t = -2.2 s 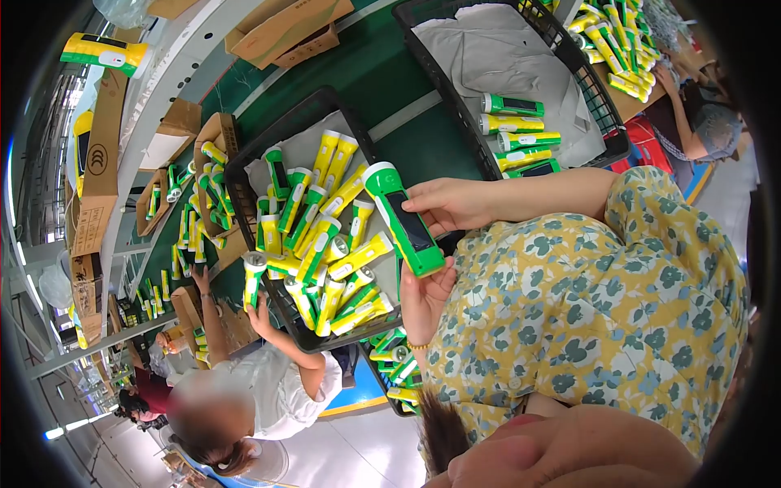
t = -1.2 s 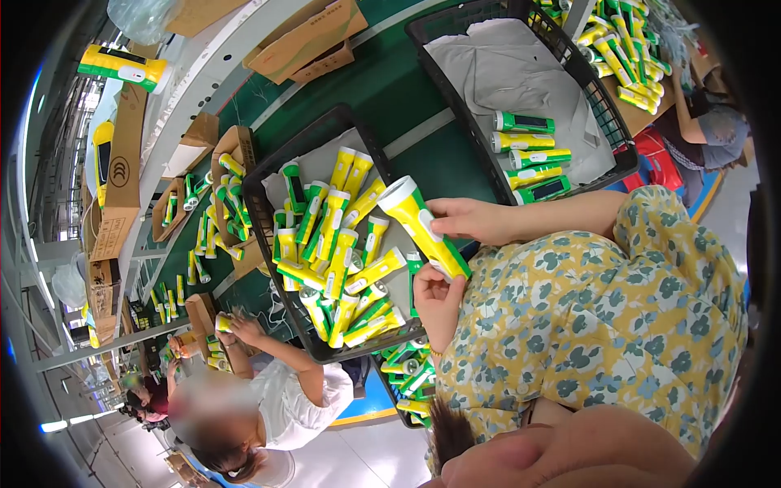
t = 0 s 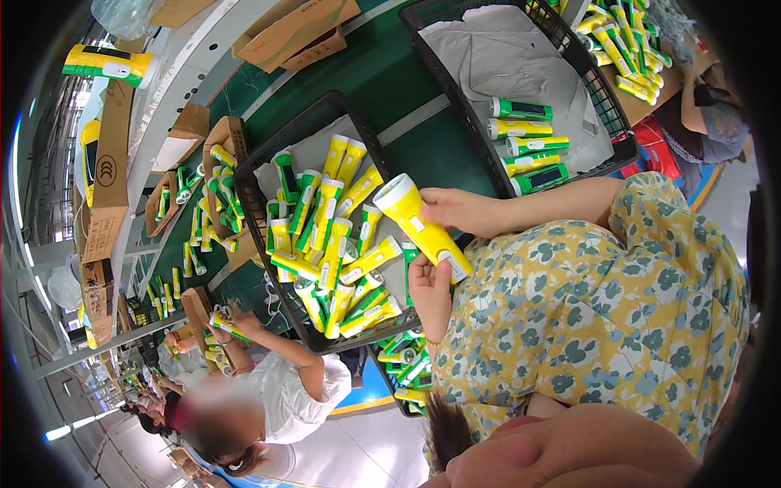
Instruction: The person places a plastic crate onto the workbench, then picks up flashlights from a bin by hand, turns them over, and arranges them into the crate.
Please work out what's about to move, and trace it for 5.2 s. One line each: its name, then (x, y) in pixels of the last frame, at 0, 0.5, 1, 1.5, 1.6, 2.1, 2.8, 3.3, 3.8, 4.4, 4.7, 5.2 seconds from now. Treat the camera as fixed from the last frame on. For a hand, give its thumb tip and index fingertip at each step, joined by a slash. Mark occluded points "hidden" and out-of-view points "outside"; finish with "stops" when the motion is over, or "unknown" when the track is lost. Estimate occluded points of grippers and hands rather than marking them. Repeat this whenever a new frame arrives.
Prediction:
green and yellow flashlight: (422, 228) (426, 218) (488, 55) (517, 93) (506, 95) (500, 92) (492, 93) stops
green and yellow flashlight: (409, 268) (409, 268) (409, 268) (409, 268) (409, 268) (404, 265) (393, 274) (380, 277) (398, 265) (416, 243) (420, 240) (444, 205)
green and yellow flashlight: (334, 254) (334, 254) (334, 254) (334, 254) (334, 254) (334, 254) (334, 254) (334, 254) (332, 251) (380, 265) (399, 259) (410, 253)
left hand: (443, 262)/(432, 248) (420, 272)/(401, 258) (398, 285)/(388, 275) (430, 287)/(407, 276) (431, 288)/(408, 276) (429, 287)/(405, 276) (417, 283)/(397, 275) (433, 264)/(401, 254) (340, 263)/(321, 256) (363, 274)/(383, 254) (386, 264)/(390, 245) (387, 246)/(408, 235)
right hand: (419, 200)/(407, 214) (433, 240)/(408, 205) (486, 74)/(488, 47) (508, 102)/(500, 81) (501, 103)/(487, 83) (523, 90)/(529, 89) (483, 123)/(474, 111) (406, 250)/(397, 231) (413, 217)/(407, 236) (417, 208)/(411, 223) (421, 214)/(413, 226) (428, 178)/(425, 191)

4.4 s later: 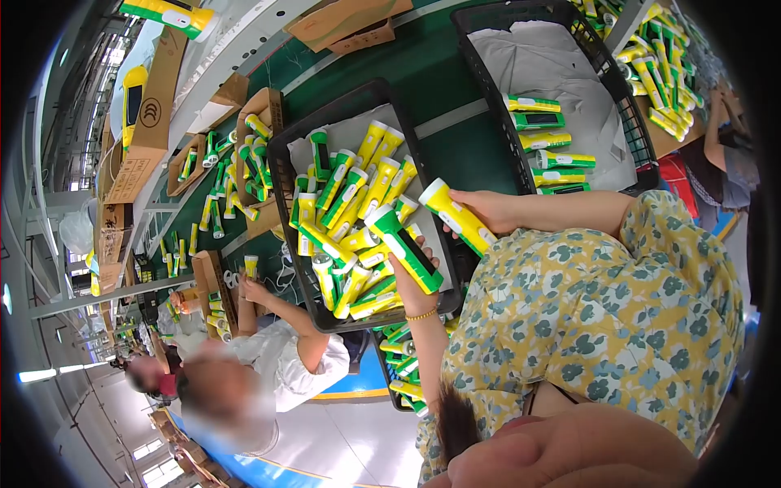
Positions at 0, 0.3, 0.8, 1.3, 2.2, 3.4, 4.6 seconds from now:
green and yellow flashlight: (459, 218) (464, 214) (484, 191) (493, 185) (491, 187) (491, 189) (501, 198)
green and yellow flashlight: (404, 249) (424, 246) (435, 241) (447, 231) (444, 224) (437, 224) (429, 227)
left hand: (386, 255)/(409, 239) (411, 248)/(417, 231) (415, 231)/(436, 224) (431, 220)/(450, 213) (426, 210)/(449, 208) (420, 216)/(443, 200) (413, 226)/(438, 211)
right hand: (448, 199)/(441, 213) (452, 205)/(442, 216) (463, 173)/(458, 185) (468, 168)/(465, 181) (464, 169)/(461, 182) (462, 183)/(455, 186) (477, 196)/(458, 205)

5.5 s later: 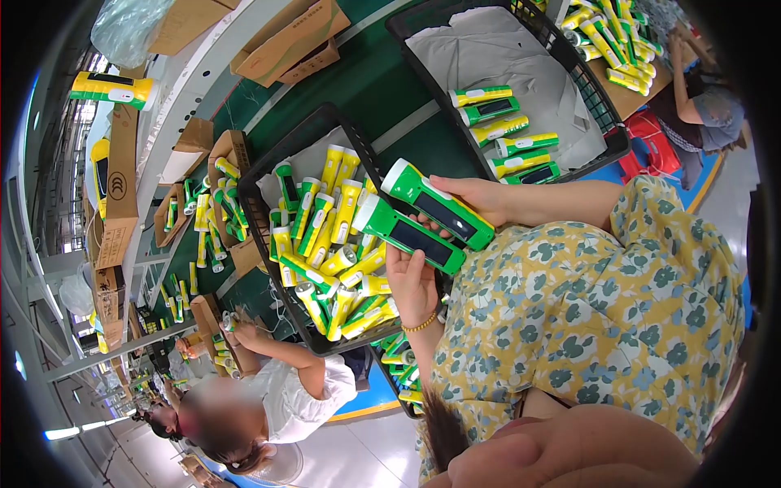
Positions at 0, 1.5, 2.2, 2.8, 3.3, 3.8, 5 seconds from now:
green and yellow flashlight: (439, 205) (431, 199) (443, 139) (443, 214) (452, 239) (516, 143) (516, 152)
green and yellow flashlight: (409, 235) (400, 229) (373, 277) (389, 247) (415, 216) (501, 123) (509, 131)
green and yellow flashlight: (379, 285) (379, 285) (379, 285) (379, 285) (379, 285) (379, 285) (370, 269)
left hand: (422, 248)/(409, 221) (404, 243)/(403, 217) (407, 258)/(370, 247) (417, 250)/(385, 230) (427, 241)/(403, 197) (392, 271)/(373, 255) (384, 289)/(362, 278)
right hand: (431, 176)/(413, 204) (429, 171)/(408, 200) (443, 163)/(416, 143) (458, 238)/(416, 200) (468, 264)/(438, 241) (521, 153)/(508, 132) (440, 240)/(428, 234)

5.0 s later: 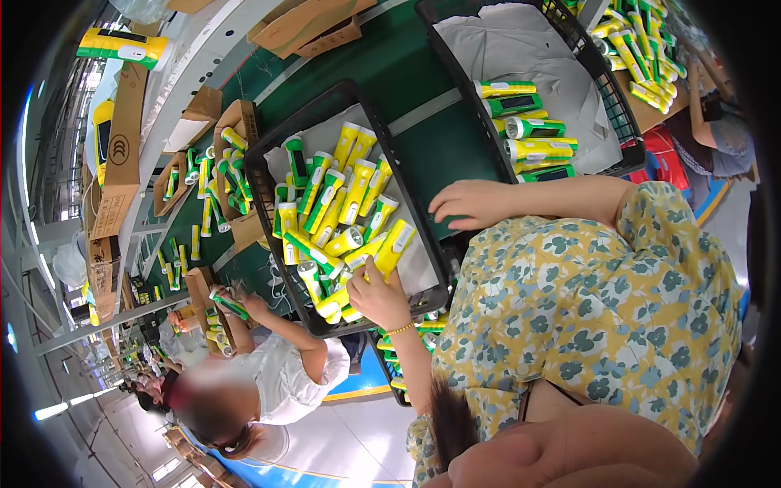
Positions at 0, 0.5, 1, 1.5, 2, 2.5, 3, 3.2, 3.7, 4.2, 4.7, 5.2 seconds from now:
green and yellow flashlight: (390, 251) (423, 252) (436, 210) (445, 199) (444, 198) (449, 197) (451, 199) (452, 200) (455, 199) (458, 200) (466, 199) (469, 199)
green and yellow flashlight: (338, 299) (338, 299) (393, 280) (395, 267) (411, 237) (419, 229) (424, 228) (423, 231) (433, 227) (440, 224) (450, 224) (454, 227)
left hand: (392, 273)/(371, 260) (424, 259)/(419, 238) (412, 282)/(403, 260) (383, 257)/(384, 246) (387, 234)/(405, 220) (387, 231)/(414, 218) (397, 228)/(422, 216) (394, 231)/(420, 219) (399, 226)/(431, 217) (407, 223)/(437, 213) stops
right hand: (455, 228)/(444, 221) (452, 255)/(428, 235) (428, 210)/(424, 212) (429, 181)/(429, 203) (431, 181)/(433, 196) (432, 183)/(432, 197) (433, 182)/(432, 200) (436, 183)/(433, 201) (438, 181)/(436, 199) (438, 185)/(438, 201) (443, 181)/(442, 202) (448, 178)/(438, 199)

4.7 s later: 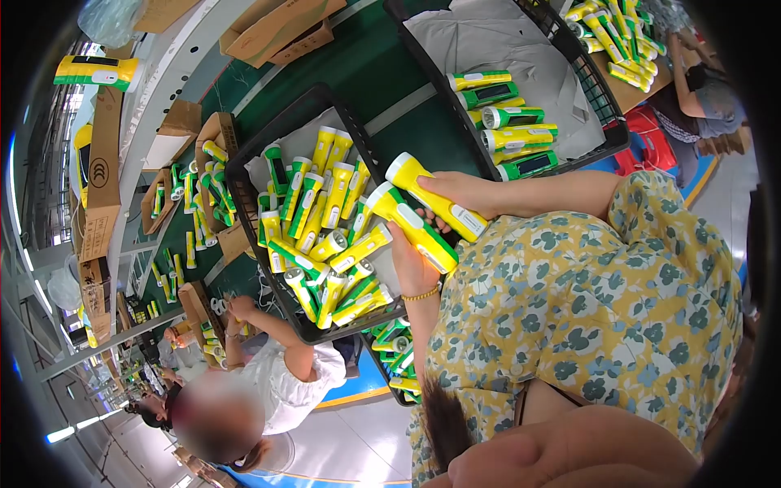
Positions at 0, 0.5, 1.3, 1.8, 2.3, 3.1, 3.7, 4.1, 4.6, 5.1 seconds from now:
green and yellow flashlight: (437, 198) (436, 197) (423, 201) (436, 196) (436, 193) (434, 193) (436, 183) (437, 181) (437, 179) (456, 145)
green and yellow flashlight: (412, 228) (412, 229) (401, 234) (402, 224) (394, 226) (392, 221) (399, 219) (402, 216) (402, 217) (401, 224)
left hand: (386, 223)/(422, 212) (384, 224)/(417, 212) (371, 231)/(393, 205) (386, 227)/(396, 204) (377, 230)/(397, 209) (404, 236)/(370, 215) (407, 236)/(372, 213) (408, 229)/(380, 206) (407, 230)/(381, 208) (413, 234)/(376, 212)
right hand: (419, 178)/(420, 200) (424, 175)/(416, 198) (418, 203)/(412, 193) (427, 173)/(419, 191) (436, 176)/(418, 197) (433, 171)/(415, 193) (439, 161)/(416, 182) (439, 159)/(416, 179) (439, 158)/(417, 179) (449, 167)/(420, 137)

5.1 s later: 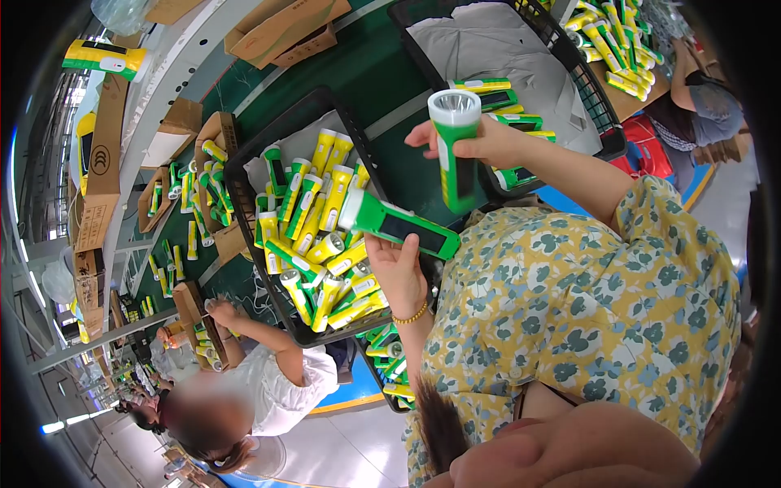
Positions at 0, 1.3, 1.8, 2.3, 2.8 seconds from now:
green and yellow flashlight: (456, 146) (459, 157) (500, 93) (497, 103) (497, 103)
green and yellow flashlight: (400, 226) (351, 330) (338, 358) (390, 244) (642, 44)
left hand: (412, 235)/(375, 213) (367, 374)/(320, 344) (335, 419)/(283, 369) (408, 239)/(385, 219) (342, 285)/(315, 275)
right hand: (449, 168)/(421, 139) (456, 179)/(438, 146) (497, 105)/(488, 83) (454, 187)/(423, 136) outside

